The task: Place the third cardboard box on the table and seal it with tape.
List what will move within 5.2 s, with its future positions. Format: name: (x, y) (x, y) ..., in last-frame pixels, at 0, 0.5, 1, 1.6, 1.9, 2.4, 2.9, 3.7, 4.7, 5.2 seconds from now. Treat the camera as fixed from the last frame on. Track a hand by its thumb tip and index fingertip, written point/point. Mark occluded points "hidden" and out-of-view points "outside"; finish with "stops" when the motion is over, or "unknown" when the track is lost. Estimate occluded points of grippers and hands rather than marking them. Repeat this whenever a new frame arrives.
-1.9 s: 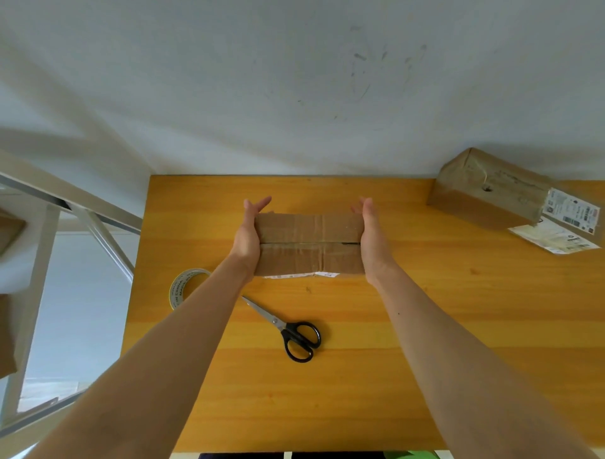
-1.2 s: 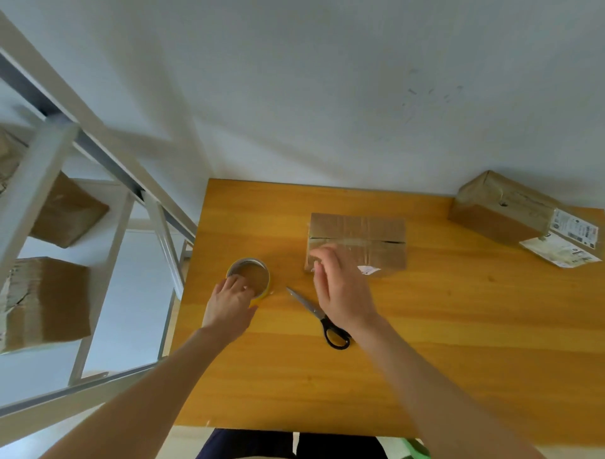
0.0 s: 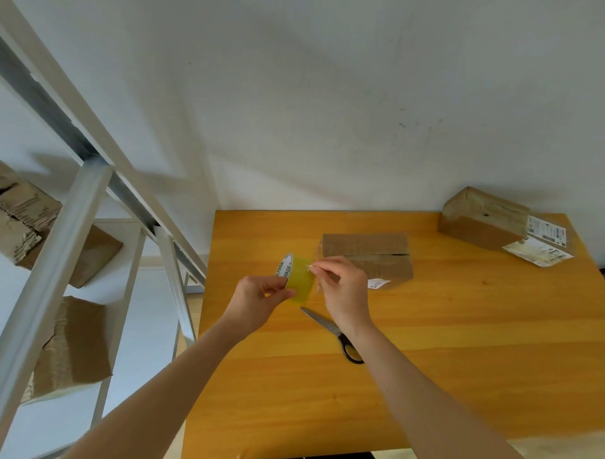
brown cardboard box with white label: (369, 258) (369, 258) (369, 258) (369, 258) (369, 258) (369, 258) (369, 258) (369, 258) (319, 247) (337, 256)
yellow tape roll: (296, 278) (294, 282) (296, 272) (296, 284) (278, 273) (279, 253) (279, 253) (279, 256) (294, 220) (326, 222)
left hand: (292, 291)/(293, 291) (295, 282)/(296, 282) (301, 278)/(300, 280) (297, 261)/(282, 279) (293, 257)/(268, 267) (293, 246)/(279, 254) (292, 246)/(280, 252) (297, 250)/(279, 256) (270, 223)/(285, 191) (297, 226)/(306, 201)
right hand: (315, 266)/(311, 264) (308, 271)/(318, 256) (316, 270)/(319, 266) (328, 249)/(327, 254) (344, 246)/(343, 251) (336, 247)/(336, 251) (333, 249)/(334, 254) (319, 273)/(315, 225) (317, 267)/(335, 208) (336, 275)/(358, 219)

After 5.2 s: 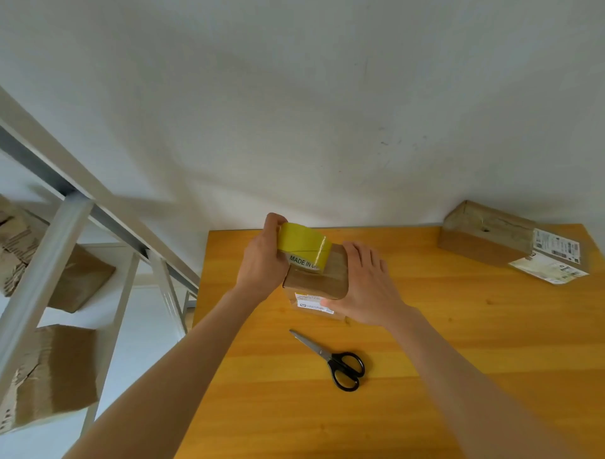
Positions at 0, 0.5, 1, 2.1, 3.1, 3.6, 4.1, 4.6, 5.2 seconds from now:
brown cardboard box with white label: (319, 280) (330, 275) (332, 276) (345, 274) (296, 288) (308, 297) (322, 301) (318, 299) (313, 294)
yellow tape roll: (303, 247) (274, 242) (276, 255) (278, 265) (340, 283) (335, 282) (302, 275) (303, 271) (274, 267)
left hand: (276, 251)/(284, 225) (252, 240)/(256, 222) (254, 259)/(260, 238) (259, 271)/(267, 239) (313, 289)/(323, 263) (314, 281)/(317, 268) (274, 278)/(285, 257) (275, 268)/(284, 254) (245, 274)/(264, 245)
right hand: (317, 301)/(341, 241) (332, 301)/(356, 241) (334, 303)/(358, 243) (302, 287)/(305, 227) (321, 329)/(338, 278) (326, 329)/(341, 271) (330, 330)/(350, 271) stops

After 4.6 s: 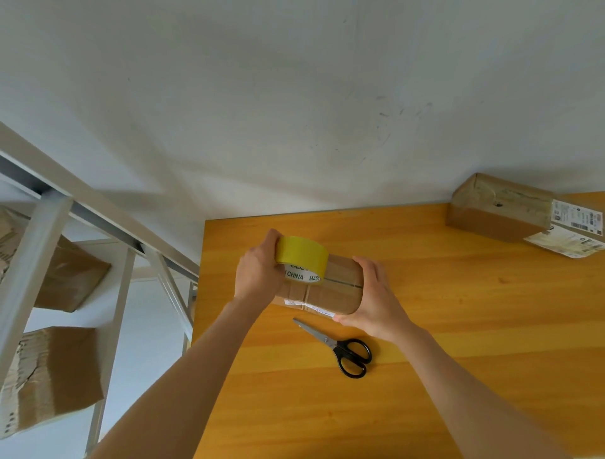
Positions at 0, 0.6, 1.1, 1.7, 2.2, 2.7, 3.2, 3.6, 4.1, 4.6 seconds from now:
brown cardboard box with white label: (320, 286) (314, 282) (313, 282) (313, 282) (312, 280) (307, 276) (324, 278) (316, 264) (317, 267) (332, 263)
yellow tape roll: (302, 259) (271, 256) (249, 258) (251, 264) (253, 267) (252, 266) (254, 265) (252, 235) (304, 227) (293, 221)
left hand: (272, 258)/(281, 243) (242, 265)/(259, 234) (230, 259)/(244, 230) (220, 276)/(242, 245) (231, 274)/(245, 243) (234, 267)/(249, 239) (239, 268)/(247, 228) (229, 235)/(232, 193) (292, 229)/(288, 214) (274, 215)/(277, 195)
right hand: (331, 319)/(351, 256) (331, 319)/(351, 255) (333, 319)/(350, 255) (334, 319)/(350, 255) (333, 319)/(348, 256) (301, 300)/(331, 241) (256, 296)/(269, 236) (255, 277)/(281, 211) (296, 279)/(324, 208) (333, 284)/(355, 221)

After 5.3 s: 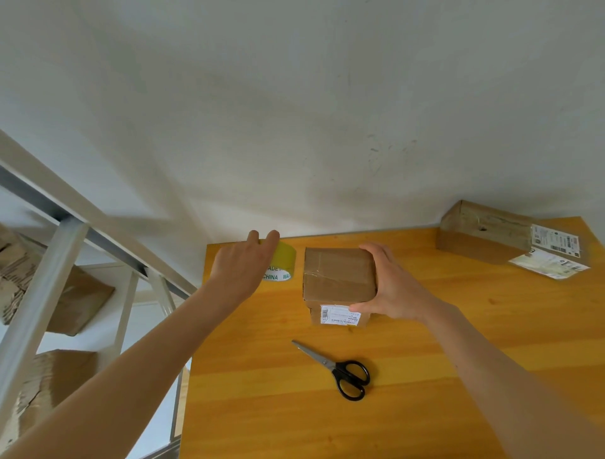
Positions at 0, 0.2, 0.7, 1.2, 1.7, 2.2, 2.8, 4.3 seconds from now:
brown cardboard box with white label: (338, 285) (347, 286) stops
yellow tape roll: (278, 262) (287, 269) (290, 273) (287, 280) (281, 288) (280, 288) (283, 288) (276, 294)
black-handled scissors: (337, 368) (337, 368) (337, 368) (337, 368) (337, 368) (337, 368) (335, 368) (320, 314)
left hand: (255, 260)/(268, 231) (266, 271)/(279, 236) (267, 282)/(275, 251) (271, 283)/(274, 264) (268, 289)/(275, 267) (301, 298)/(293, 267) (296, 295)/(302, 267) (304, 287)/(298, 271)
right hand: (346, 309)/(356, 245) (356, 313)/(366, 248) (358, 310)/(365, 246) (367, 311)/(365, 245) (368, 310)/(367, 242) (351, 356)/(351, 338) (343, 371)/(348, 358) (312, 315)/(319, 338)

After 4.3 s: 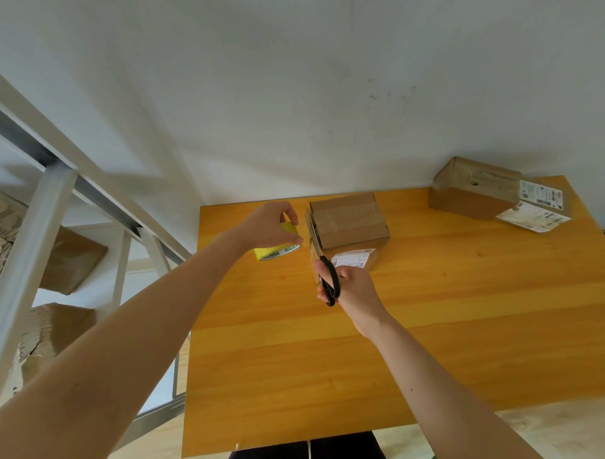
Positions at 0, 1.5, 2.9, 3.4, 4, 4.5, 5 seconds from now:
brown cardboard box with white label: (349, 230) (349, 230) (351, 226) (345, 231) (350, 234) (349, 236) (374, 248)
yellow tape roll: (278, 241) (264, 283) (259, 303) stops
black-handled scissors: (321, 259) (324, 288) (331, 321) stops
left hand: (303, 238)/(297, 222) (282, 291)/(285, 277) (323, 208)/(304, 200) (306, 219)/(328, 219) (310, 229)/(327, 236) (307, 223)/(306, 224) (322, 243)/(326, 217)
right hand: (314, 259)/(320, 283) (313, 295)/(346, 310) (343, 225)/(334, 206) (349, 218)/(375, 192) (334, 258)/(310, 199) (358, 245)/(363, 200) (393, 267)/(402, 228)

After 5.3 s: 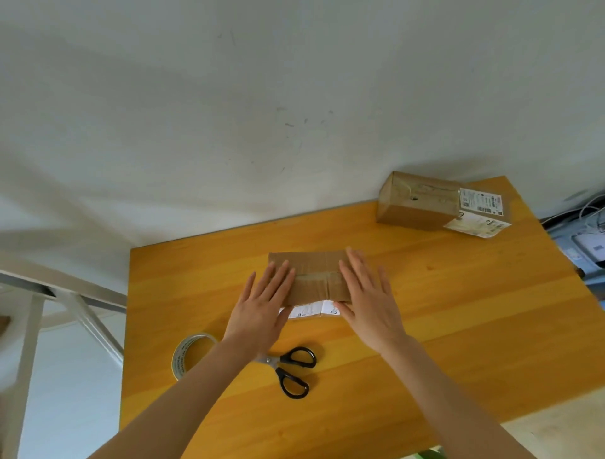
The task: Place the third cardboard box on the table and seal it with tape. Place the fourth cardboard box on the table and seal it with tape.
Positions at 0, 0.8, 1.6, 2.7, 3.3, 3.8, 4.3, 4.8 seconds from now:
brown cardboard box with white label: (312, 281) (431, 248) (445, 243) stops
left hand: (294, 304)/(292, 268) (386, 252)/(428, 226) (391, 267)/(411, 232) outside outside outside outside outside
right hand: (332, 301)/(339, 257) (447, 278)/(447, 231) (445, 295)/(456, 247) outside outside outside outside outside

